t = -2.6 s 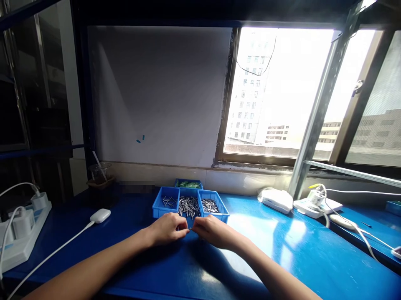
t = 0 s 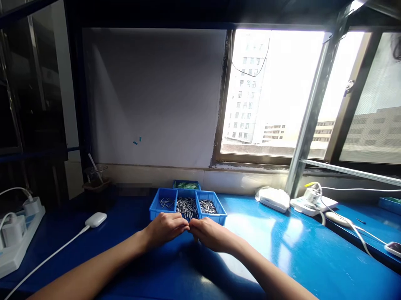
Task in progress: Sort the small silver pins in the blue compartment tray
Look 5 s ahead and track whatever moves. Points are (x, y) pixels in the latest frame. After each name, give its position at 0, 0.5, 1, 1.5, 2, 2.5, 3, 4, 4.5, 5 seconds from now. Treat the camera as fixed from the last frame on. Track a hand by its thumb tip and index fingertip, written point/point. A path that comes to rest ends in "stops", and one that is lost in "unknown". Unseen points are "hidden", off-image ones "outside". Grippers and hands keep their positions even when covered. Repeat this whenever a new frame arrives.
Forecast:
left hand: (186, 226)/(187, 227) (184, 229)/(182, 234) (186, 226)/(185, 230) (187, 228)/(187, 230) (186, 225)/(186, 230) (185, 224)/(185, 229) (183, 224)/(181, 227) (181, 233)/(179, 234) (181, 233)/(179, 235) (183, 236)/(185, 230)
right hand: (193, 227)/(193, 238) (192, 226)/(195, 233) (194, 230)/(193, 235) (193, 227)/(194, 237) (192, 225)/(190, 225) (193, 221)/(196, 229) (202, 231)/(190, 234) (189, 236)/(188, 231) unknown

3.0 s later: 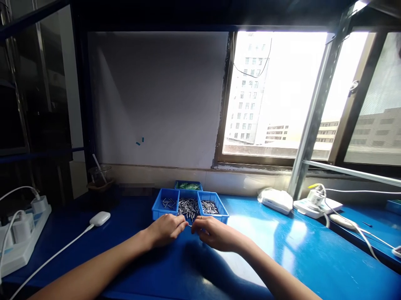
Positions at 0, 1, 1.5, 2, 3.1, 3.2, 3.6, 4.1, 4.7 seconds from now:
left hand: (186, 224)/(184, 228) (183, 234)/(181, 235) (183, 233)/(181, 236) (186, 236)/(187, 231) (185, 237)/(184, 237) (186, 236)/(185, 236) (187, 236)/(190, 235) (186, 237)/(185, 239) (187, 239)/(188, 238)
right hand: (204, 232)/(192, 234) (191, 237)/(190, 232) unknown

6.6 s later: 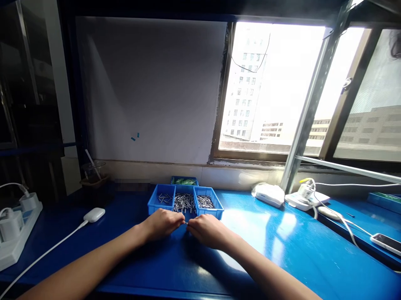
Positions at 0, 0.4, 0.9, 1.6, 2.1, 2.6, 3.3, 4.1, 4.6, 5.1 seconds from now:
left hand: (182, 223)/(182, 225) (183, 226)/(178, 231) (186, 226)/(186, 227) (179, 224)/(180, 228) (181, 222)/(178, 226) (180, 221)/(177, 226) (180, 221)/(174, 227) (180, 222)/(176, 228) (180, 221)/(179, 225) (182, 219)/(182, 220)
right hand: (189, 227)/(194, 234) (190, 220)/(191, 224) (185, 229)/(187, 241) (191, 222)/(192, 227) (189, 224)/(192, 232) (191, 220)/(196, 230) (199, 235)/(190, 242) (192, 217)/(190, 217) (191, 218)/(192, 222) (190, 220)/(192, 228)

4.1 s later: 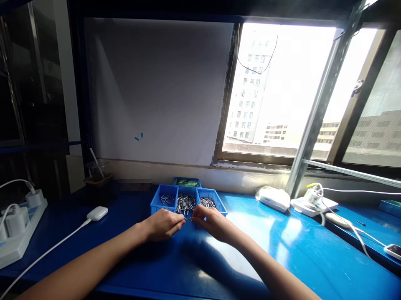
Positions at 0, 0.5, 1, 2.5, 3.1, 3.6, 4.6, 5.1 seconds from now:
small silver pin: (189, 219) (189, 219) (189, 219) (186, 230) stops
left hand: (182, 222)/(178, 228) (182, 221)/(181, 225) (184, 219)/(184, 220) (181, 229)/(181, 225) (183, 229)/(178, 231) (182, 229)/(176, 233) (182, 230)/(187, 228) (184, 229)/(188, 229)
right hand: (194, 218)/(192, 218) (193, 218)/(194, 222) (192, 220)/(194, 229) (194, 236)/(189, 239) (189, 226)/(189, 232) (188, 227)/(191, 233) (188, 231)/(193, 237) (189, 230)/(191, 236)

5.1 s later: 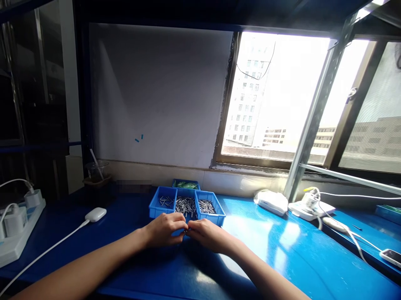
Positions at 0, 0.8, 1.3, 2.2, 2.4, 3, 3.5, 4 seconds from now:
left hand: (182, 232)/(187, 232) (181, 230)/(184, 230) (183, 224)/(183, 226) (186, 226)/(188, 225) (186, 229)/(188, 228) (183, 230)/(184, 229) (185, 234)/(182, 233) (182, 232)/(178, 234)
right hand: (187, 232)/(189, 239) (189, 227)/(190, 235) (191, 228)/(192, 234) (187, 228)/(189, 240) (186, 230)/(189, 238) (194, 227)/(190, 228) (191, 230)/(191, 236) (190, 231)/(192, 238)

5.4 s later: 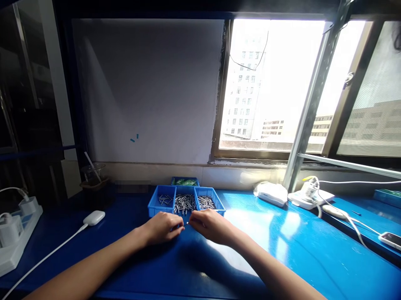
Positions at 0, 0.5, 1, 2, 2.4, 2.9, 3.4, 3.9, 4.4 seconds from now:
left hand: (181, 228)/(181, 231) (185, 228)/(186, 227) (187, 229)/(190, 229) (181, 223)/(180, 227) (185, 223)/(185, 226) (181, 222)/(178, 229) (180, 230)/(173, 234) stops
right hand: (192, 222)/(192, 228) (188, 227)/(190, 237) (188, 228)/(191, 236) (193, 217)/(196, 229) (188, 231)/(190, 244) (202, 225)/(189, 223) (196, 212)/(189, 193) (188, 228)/(189, 224) (187, 230)/(187, 225)

